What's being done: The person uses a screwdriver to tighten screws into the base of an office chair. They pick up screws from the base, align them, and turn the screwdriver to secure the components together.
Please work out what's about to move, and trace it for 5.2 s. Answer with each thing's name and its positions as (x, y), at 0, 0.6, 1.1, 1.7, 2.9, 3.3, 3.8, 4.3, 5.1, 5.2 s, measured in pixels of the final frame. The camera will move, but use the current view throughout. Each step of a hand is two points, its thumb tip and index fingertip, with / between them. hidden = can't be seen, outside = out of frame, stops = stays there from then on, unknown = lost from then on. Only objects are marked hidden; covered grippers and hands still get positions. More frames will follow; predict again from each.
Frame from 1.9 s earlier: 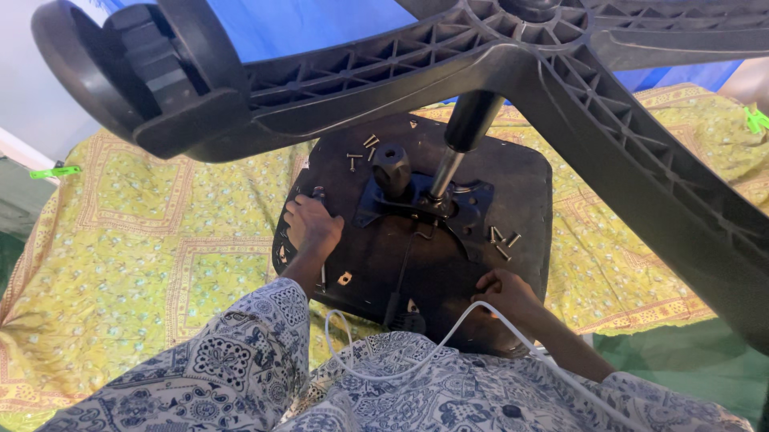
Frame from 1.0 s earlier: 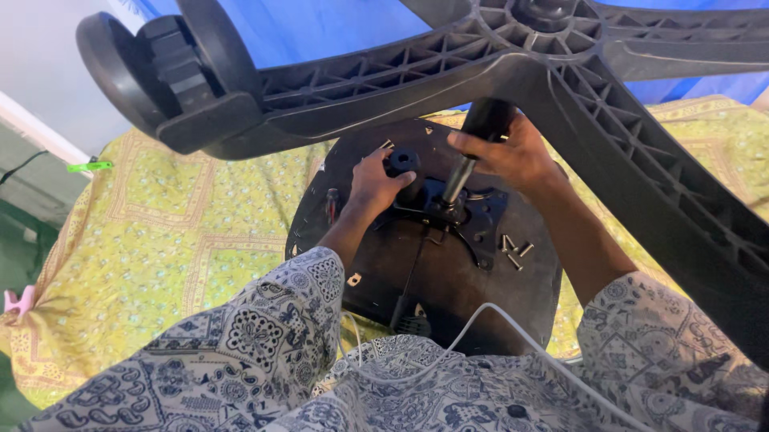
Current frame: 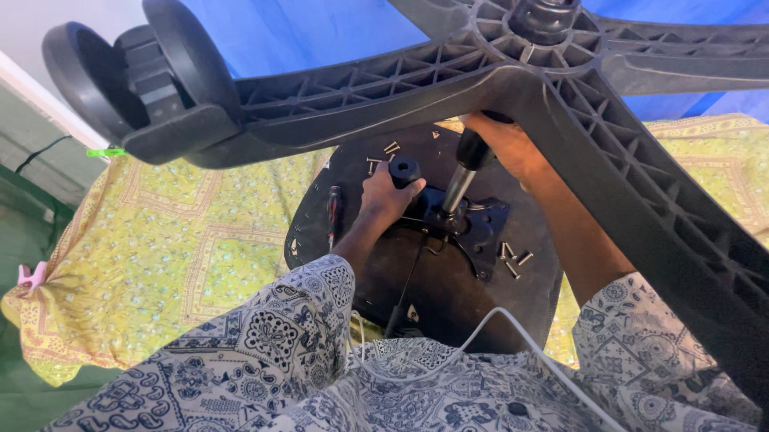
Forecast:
black wheeled chair base with gas cylinder and mounting plate: (479, 132) (481, 135) (483, 115) (494, 98) (501, 104) (502, 106) (505, 107) (502, 100) stops
left hand: (423, 183)/(399, 169) (429, 248)/(420, 269) (435, 227)/(420, 230) (427, 220)/(410, 220) (393, 224)/(388, 210) (393, 225)/(390, 211) (393, 215)/(389, 208) (381, 186)/(384, 156) (377, 167)/(380, 147) (373, 164)/(378, 151)
right hand: (463, 117)/(469, 101) (473, 133)/(481, 117) (476, 111)/(486, 109) (491, 97)/(501, 71) (478, 190)/(470, 169) (483, 185)/(472, 180) (484, 187)/(486, 180) (512, 194)/(519, 189) (524, 254)/(533, 238) (525, 254)/(533, 238)

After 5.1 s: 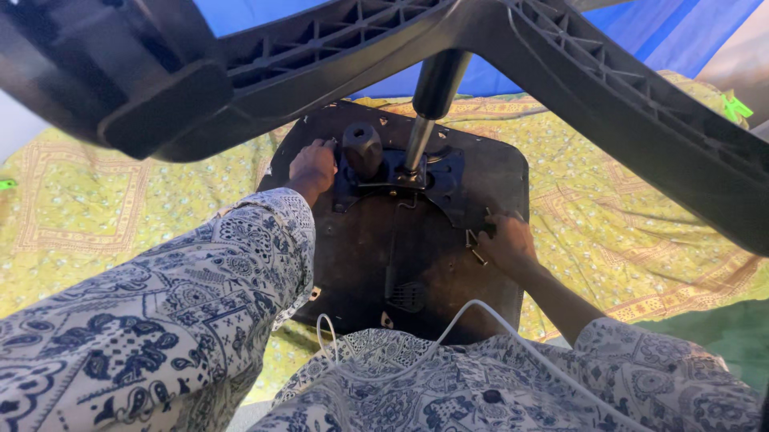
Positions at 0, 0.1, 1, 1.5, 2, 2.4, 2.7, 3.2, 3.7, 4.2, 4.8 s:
small bunch of metal screws: (327, 148) (323, 150) hidden hidden (364, 238) (375, 231) (383, 230) (370, 235) (367, 242) (443, 211) (472, 231)
left hand: (332, 166)/(333, 146) (328, 163)/(331, 150) (331, 202)/(338, 189) (353, 247)/(352, 238) (370, 235)/(362, 231) (370, 242)/(370, 225) (380, 235)/(389, 226) (370, 238)/(375, 231) (361, 247)/(368, 238) (455, 203)/(451, 201) (461, 238)/(467, 232)
right hand: (482, 234)/(490, 218) (483, 234)/(490, 218) (484, 235)/(490, 217) (485, 236)/(490, 219) (479, 230)/(481, 223) (479, 235)/(481, 228) (478, 234)/(481, 227) (481, 229)/(481, 224) (482, 227)/(482, 220) (500, 215)/(497, 220) (483, 277)/(501, 228)

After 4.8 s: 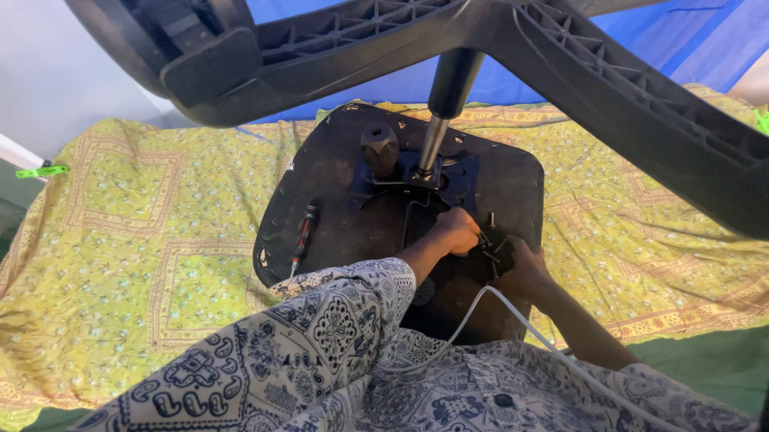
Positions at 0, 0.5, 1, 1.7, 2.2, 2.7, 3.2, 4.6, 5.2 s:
black wheeled chair base with gas cylinder and mounting plate: (454, 83) (457, 89) (451, 93) (448, 67) (440, 59) (420, 80) stops
screwdriver with red and black handle: (303, 238) (303, 238) (303, 238) (303, 238) (303, 238) (320, 245) (333, 251) (433, 215) (423, 235)
small bunch of metal screws: (482, 239) (435, 251) stops
single metal screw: hidden hidden hidden hidden hidden hidden (478, 268) (476, 241) (418, 248)
left hand: (470, 245)/(476, 239) (436, 209)/(418, 206) (412, 238)/(413, 239) (401, 212)/(401, 216) (396, 201)/(394, 196) (326, 211)/(296, 195) (341, 229)/(330, 241) (443, 229)/(443, 206) (426, 257)/(421, 255)
right hand: (491, 286)/(511, 237) (479, 251)/(497, 221) (457, 244)/(461, 211) (446, 228)/(457, 200) (474, 218)/(466, 196) (485, 251)/(495, 233) (473, 273)/(482, 263) (470, 245)/(489, 222) (428, 241)/(428, 232)

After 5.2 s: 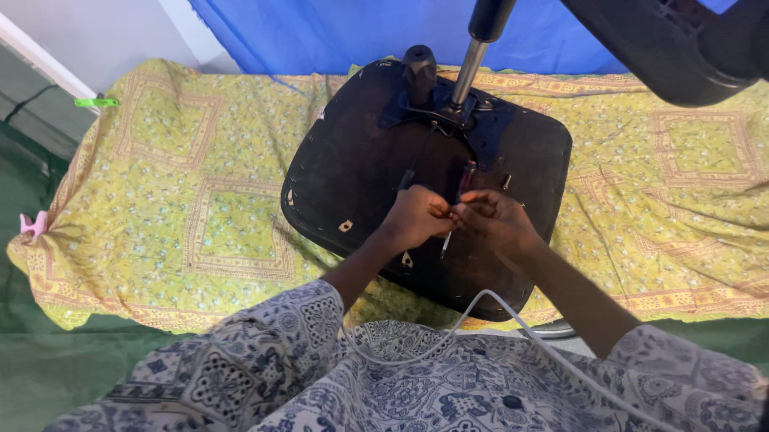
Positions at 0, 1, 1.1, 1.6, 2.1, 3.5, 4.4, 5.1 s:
screwdriver with red and black handle: (459, 202) (454, 212) (457, 213) (451, 237) (449, 241) (456, 234) (441, 231) (436, 236)
single metal screw: (452, 214) (400, 259) (400, 257) (406, 262) stops
left hand: (461, 224)/(454, 221) (399, 262)/(398, 253) (399, 261)/(397, 252) (404, 266)/(405, 256) (404, 268)/(406, 261) (409, 277)/(407, 271) (407, 273)/(406, 265) (409, 272)/(406, 263)
right hand: (464, 207)/(464, 198) (449, 237)/(455, 242) (452, 236)/(454, 241) (457, 258)/(463, 248) (454, 261)/(462, 248) (452, 236)/(456, 230) (435, 246)/(441, 225) (431, 252)/(432, 233)

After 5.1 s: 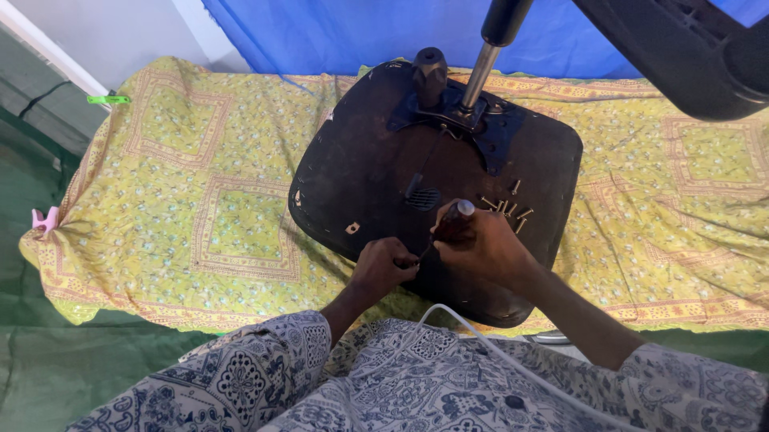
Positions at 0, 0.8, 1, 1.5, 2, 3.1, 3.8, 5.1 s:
screwdriver with red and black handle: (443, 233) (430, 239) (430, 238) (420, 230) (429, 231) (421, 236) (412, 234) (422, 229)
left hand: (416, 269)/(413, 260) (421, 257)/(422, 250) (417, 257)/(421, 251) (414, 250)/(418, 240) (416, 245)/(431, 240) (417, 251)/(422, 234) (411, 249)/(421, 232) (423, 253)/(418, 234)
right hand: (439, 248)/(439, 230) (422, 258)/(425, 239) (419, 261)/(421, 242) (416, 236)/(428, 210) (449, 232)/(425, 210) (431, 244)/(412, 218) (423, 235)/(403, 210) (415, 234)/(430, 208)

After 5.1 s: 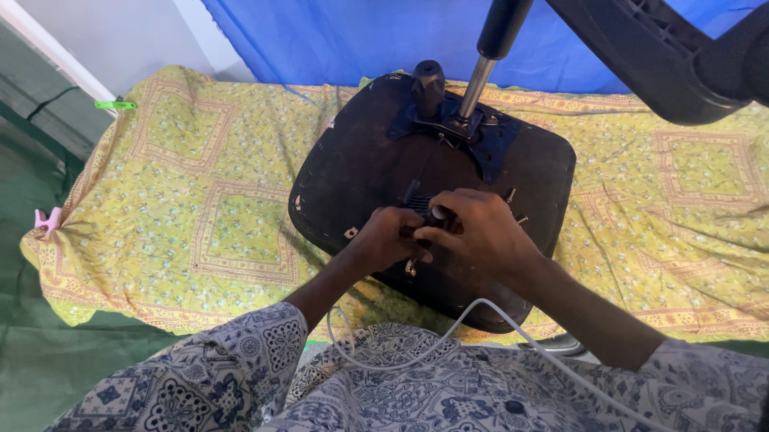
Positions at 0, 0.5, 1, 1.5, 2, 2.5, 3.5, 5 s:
left hand: (427, 258)/(423, 238) (422, 257)/(427, 245) (417, 248)/(424, 231) (434, 255)/(433, 230) (427, 255)/(437, 232) (426, 246)/(427, 230) (434, 257)/(432, 228) (428, 254)/(425, 231)
right hand: (421, 238)/(436, 213) (428, 247)/(421, 218) (432, 238)/(419, 200) (418, 237)/(433, 208) (431, 237)/(427, 209) (440, 230)/(422, 203) (430, 240)/(431, 210) (419, 239)/(438, 205)

